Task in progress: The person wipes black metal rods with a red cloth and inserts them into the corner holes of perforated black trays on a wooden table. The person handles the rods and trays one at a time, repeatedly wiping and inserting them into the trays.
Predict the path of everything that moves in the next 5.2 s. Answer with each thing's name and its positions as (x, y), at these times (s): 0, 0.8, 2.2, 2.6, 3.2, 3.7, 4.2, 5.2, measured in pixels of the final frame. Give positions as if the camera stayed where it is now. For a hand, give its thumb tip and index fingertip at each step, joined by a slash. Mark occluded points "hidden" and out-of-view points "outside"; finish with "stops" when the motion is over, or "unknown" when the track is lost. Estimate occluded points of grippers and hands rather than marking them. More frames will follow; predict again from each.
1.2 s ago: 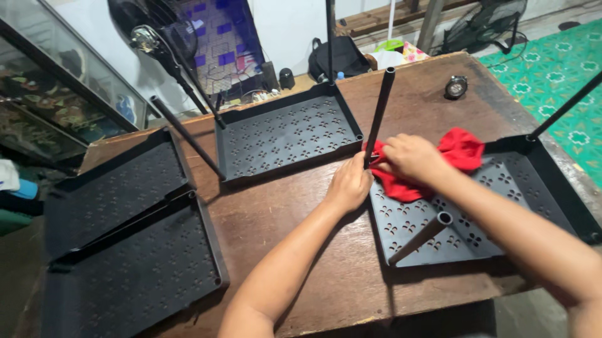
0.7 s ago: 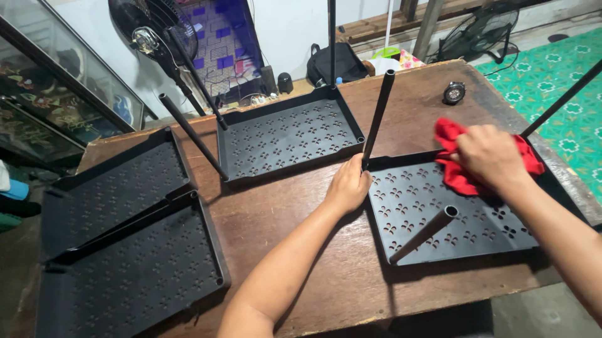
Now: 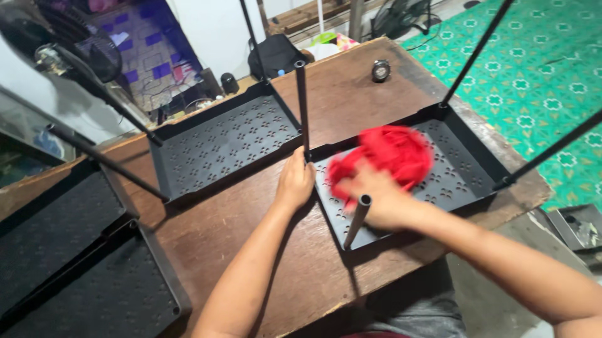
red cloth: (386, 161) (366, 183) (348, 172) (340, 160) (441, 170) (522, 202) (509, 196) (505, 187)
black perforated tray with four rods: (406, 178) (406, 178) (406, 178) (406, 178) (406, 178) (406, 178) (406, 178) (395, 170)
left hand: (310, 164)/(306, 147) (312, 162)/(310, 145) (310, 153)/(305, 142) (305, 153)/(307, 143) (307, 151)/(307, 143) (312, 177)/(305, 169) (316, 202)/(306, 194) (319, 195)/(308, 172)
right hand: (355, 208)/(350, 187) (363, 225)/(350, 203) (349, 165)/(342, 157) (325, 179)/(323, 172) (434, 189)/(432, 177) (522, 191)/(537, 189) (496, 179)/(506, 180) (488, 168)/(505, 176)

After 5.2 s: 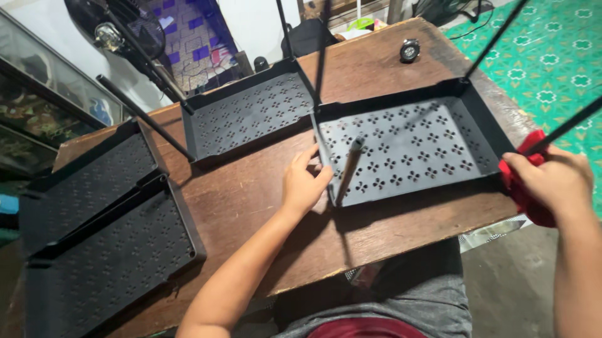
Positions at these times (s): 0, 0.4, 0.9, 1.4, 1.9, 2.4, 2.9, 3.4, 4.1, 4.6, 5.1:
red cloth: (527, 180) (528, 178) (412, 136) (349, 127) (334, 149) (335, 173) (283, 216) (408, 186) (288, 163) (339, 158) (290, 175)
black perforated tray with four rods: (404, 148) (434, 104) (360, 71) (331, 80) (330, 87) stops
black perforated tray without rods: (113, 263) (113, 263) (113, 263) (113, 263) (113, 263) (113, 263) (168, 279) (293, 237) (331, 191) stops
black perforated tray with three rods: (252, 115) (252, 115) (245, 117) (224, 126) stops
left hand: (327, 167)/(320, 145) (331, 78)/(340, 67) (280, 139)/(278, 130) (259, 147)/(259, 142) (263, 150)/(259, 136) (233, 198)/(219, 185) (264, 271)/(249, 267) (243, 237)/(233, 217) (252, 169)/(258, 162) stops
right hand: (511, 158)/(529, 170) (509, 173)/(524, 169) (407, 118)/(415, 125) (319, 115)/(335, 118) (302, 156)/(315, 146) (321, 187)/(316, 173) (255, 206)/(262, 198) (374, 173)/(380, 158) (293, 189)/(271, 180) (333, 186)/(320, 167) (284, 206)/(274, 196)

